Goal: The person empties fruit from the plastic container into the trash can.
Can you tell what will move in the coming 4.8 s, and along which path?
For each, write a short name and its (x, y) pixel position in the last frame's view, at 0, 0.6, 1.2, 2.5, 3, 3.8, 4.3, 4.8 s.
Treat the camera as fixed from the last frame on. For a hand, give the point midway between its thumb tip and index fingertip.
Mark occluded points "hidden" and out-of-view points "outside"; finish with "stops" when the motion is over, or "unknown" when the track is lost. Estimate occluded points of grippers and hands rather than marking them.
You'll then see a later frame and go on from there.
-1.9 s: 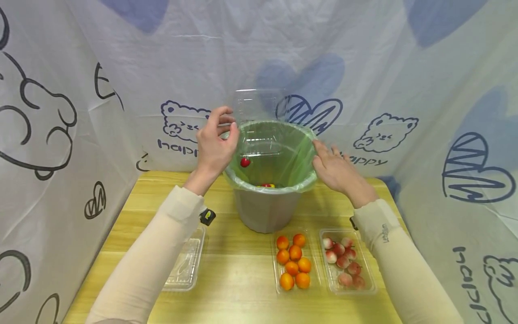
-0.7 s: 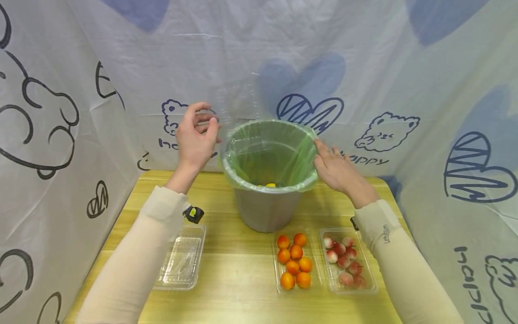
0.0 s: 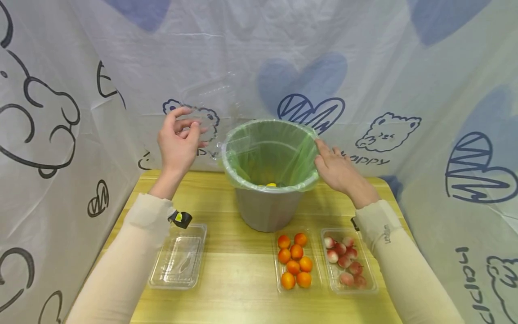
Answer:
clear plastic container: (219, 116) (202, 122) (188, 134) (196, 188) (209, 210) (222, 235) (230, 249) (237, 258)
left hand: (197, 118) (184, 126) (170, 138) (179, 183) (189, 198) (203, 219) (214, 229) (220, 237)

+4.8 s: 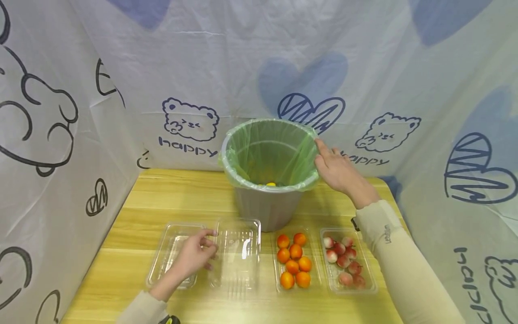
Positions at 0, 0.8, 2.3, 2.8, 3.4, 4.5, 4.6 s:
left hand: (218, 237) (220, 244) (223, 230) (246, 234) (264, 241) (273, 246) (273, 246)

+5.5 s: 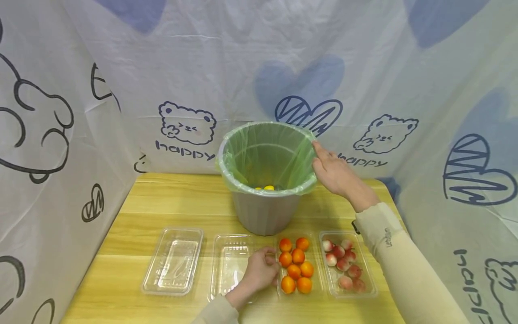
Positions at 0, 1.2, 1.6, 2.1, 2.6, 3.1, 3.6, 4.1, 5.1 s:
clear plastic container: (299, 265) (280, 264) (267, 263) (255, 263) (233, 256) (211, 232) (198, 205) (191, 176) (210, 135)
bunch of small orange fruits: (295, 265) (277, 263) (265, 263) (253, 264) (231, 256) (211, 235) (197, 206) (191, 176) (209, 138)
left hand: (277, 254) (257, 252) (245, 251) (232, 253) (210, 245) (189, 228) (174, 203) (168, 176) (186, 137)

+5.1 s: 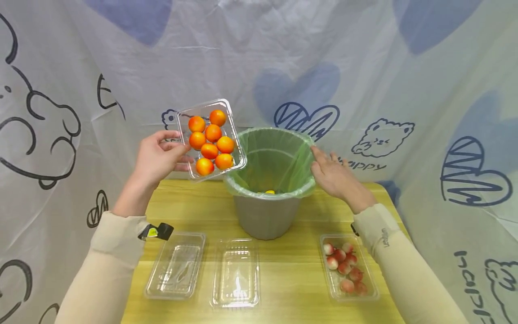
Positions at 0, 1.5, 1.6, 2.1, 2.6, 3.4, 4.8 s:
clear plastic container: (211, 140) (259, 134) (258, 134) (257, 135) (257, 136) (256, 132) (259, 131)
bunch of small orange fruits: (210, 143) (257, 136) (256, 136) (256, 140) (258, 157) stops
left hand: (188, 143) (235, 140) (235, 140) (233, 140) (233, 141) (233, 139) (234, 137)

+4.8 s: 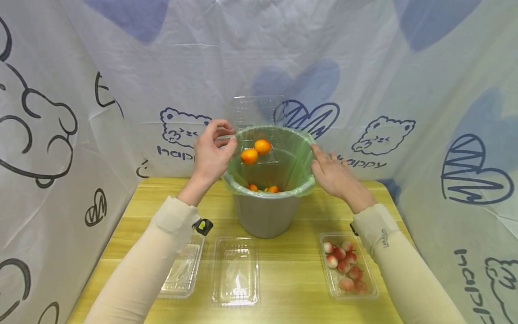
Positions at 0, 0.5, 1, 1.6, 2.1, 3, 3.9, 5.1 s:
clear plastic container: (258, 130) (259, 130) (259, 131) (255, 125) (250, 124) (240, 126) (210, 137) (184, 162)
bunch of small orange fruits: (256, 152) (262, 148) (263, 158) (263, 188) stops
left hand: (233, 136) (233, 135) (233, 136) (229, 134) (225, 133) (213, 131) (189, 137) (165, 162)

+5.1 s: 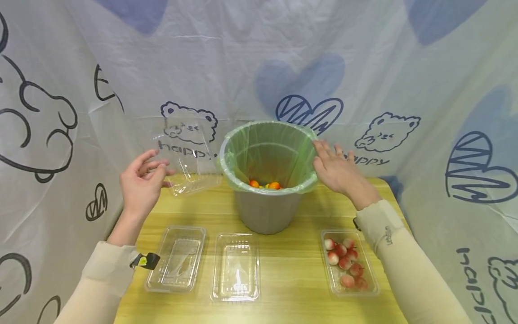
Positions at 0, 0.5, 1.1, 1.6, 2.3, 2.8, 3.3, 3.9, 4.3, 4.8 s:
clear plastic container: (185, 157) (193, 181) (202, 211) (210, 224) (227, 240) (245, 248) (270, 255) (287, 260) (292, 265) (291, 266)
left hand: (166, 158) (175, 180) (185, 202) (192, 216) (207, 230) (223, 239) (247, 241) (263, 249) (268, 253) (267, 254)

